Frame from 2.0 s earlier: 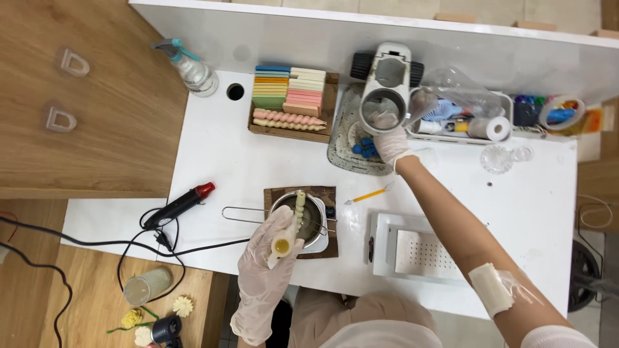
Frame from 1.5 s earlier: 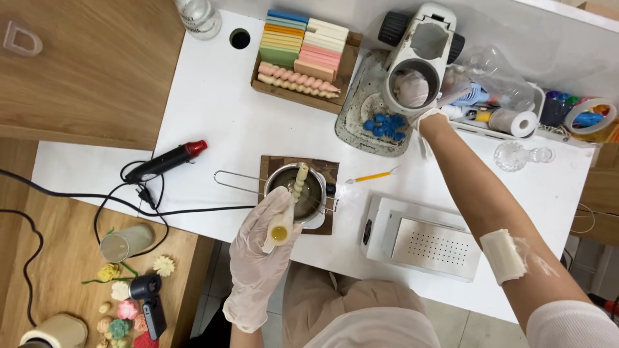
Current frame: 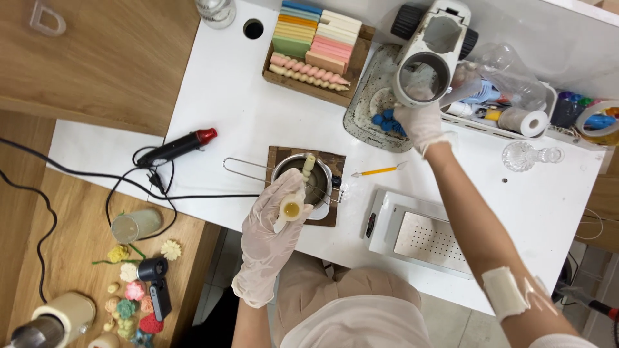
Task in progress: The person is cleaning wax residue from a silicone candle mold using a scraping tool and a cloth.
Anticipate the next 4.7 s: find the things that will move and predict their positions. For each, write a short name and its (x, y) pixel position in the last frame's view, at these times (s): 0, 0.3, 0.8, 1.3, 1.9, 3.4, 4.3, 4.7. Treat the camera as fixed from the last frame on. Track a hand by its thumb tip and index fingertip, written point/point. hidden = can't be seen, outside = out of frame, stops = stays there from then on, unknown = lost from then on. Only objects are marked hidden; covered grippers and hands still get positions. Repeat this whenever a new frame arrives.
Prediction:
translucent silicone candle mold: (291, 208) (283, 214) (285, 214) (282, 216) (281, 214) (279, 214) (295, 219) (299, 218)
yellow scraping tool with white tips: (378, 171) (378, 171) (378, 171) (378, 171) (378, 171) (391, 161) (383, 239) (381, 241)
left hand: (310, 208)/(297, 179) (302, 215)/(291, 185) (301, 226)/(294, 194) (296, 229)/(290, 198) (298, 227)/(291, 195) (299, 219)/(291, 188) (307, 231)/(300, 197) (308, 232)/(301, 193)
right hand: (401, 103)/(401, 96) (379, 174)/(383, 171) (310, 208)/(315, 196) (320, 191)/(327, 183) (367, 219)/(373, 213) (393, 167)/(397, 162) (348, 229)/(345, 218) (344, 233)/(343, 221)

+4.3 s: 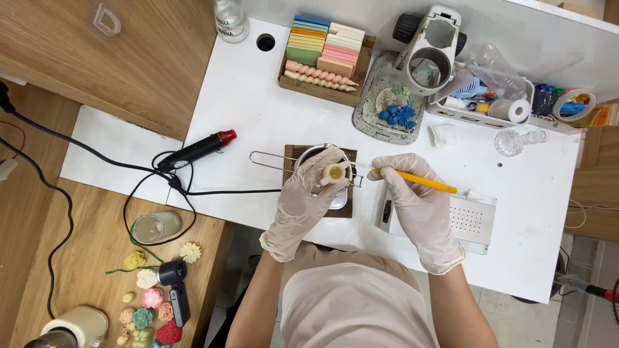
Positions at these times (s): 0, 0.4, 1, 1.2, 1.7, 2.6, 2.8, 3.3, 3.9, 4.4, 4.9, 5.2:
yellow scraping tool with white tips: (418, 180) (417, 181) (415, 187) (415, 186) (429, 169) (407, 221) (402, 219) (433, 196) (356, 215) (362, 221) (419, 194) (446, 139)
right hand: (387, 173)/(382, 165) (384, 177)/(382, 168) (382, 185)/(378, 177) (381, 184)/(375, 177) (392, 167)/(385, 164) (373, 201)/(378, 195) (367, 203)/(372, 196) (406, 185)/(404, 183) (347, 211)/(343, 194) (355, 217)/(347, 200) (391, 185)/(392, 174) (422, 146)/(404, 148)

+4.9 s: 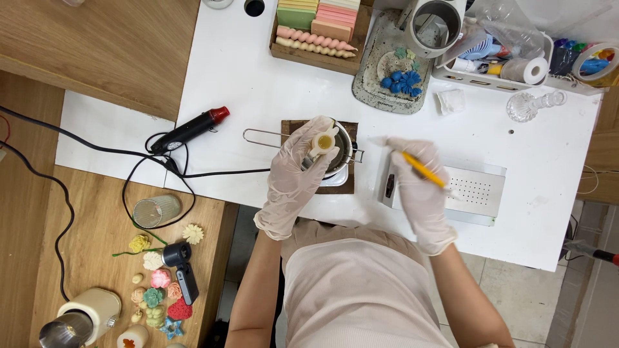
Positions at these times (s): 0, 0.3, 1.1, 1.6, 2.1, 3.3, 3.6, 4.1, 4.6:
translucent silicone candle mold: (323, 142) (330, 148) (337, 154) (340, 153) (337, 152) (317, 143) stops
yellow scraping tool with white tips: (420, 167) (449, 106) (393, 77) (397, 74) (412, 72) (364, 180) (362, 186) (366, 188) (375, 168)
left hand: (336, 152)/(327, 123) (342, 156)/(335, 125) (347, 163)/(341, 130) (348, 162)/(343, 131) (346, 161)/(341, 129) (330, 152)/(321, 122) stops
right hand: (389, 159)/(390, 147) (421, 115)/(402, 117) (364, 104)/(354, 122) (370, 103)/(362, 123) (382, 101)/(370, 114) (348, 176)/(349, 161) (348, 180)/(348, 164) (352, 181)/(352, 166) (358, 163)/(354, 161)

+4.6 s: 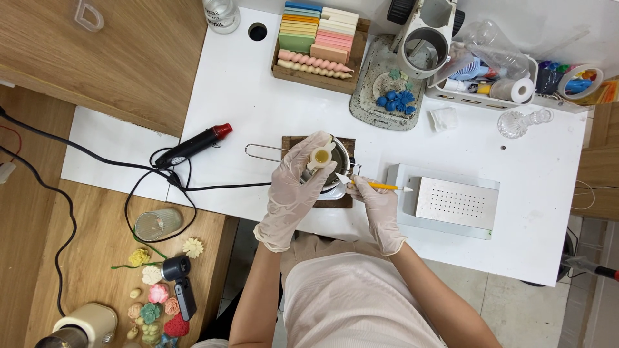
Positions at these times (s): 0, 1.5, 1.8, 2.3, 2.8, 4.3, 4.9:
translucent silicone candle mold: (321, 157) (321, 157) (320, 158) (321, 157) (322, 157) (316, 149) (339, 123)
yellow scraping tool with white tips: (375, 185) (355, 209) (362, 205) (361, 193) (373, 205) (469, 168) (496, 154)
left hand: (333, 165)/(324, 137) (333, 166)/(324, 138) (333, 166)/(325, 139) (332, 165)/(324, 137) (333, 165)/(326, 138) (337, 160)/(324, 126) (350, 129)/(336, 94)
right hand: (358, 179)/(355, 178) (342, 209)/(338, 193) (345, 204)/(342, 192) (351, 187)/(345, 183) (359, 200)/(354, 193) (453, 157)/(441, 163) (481, 143)/(471, 152)

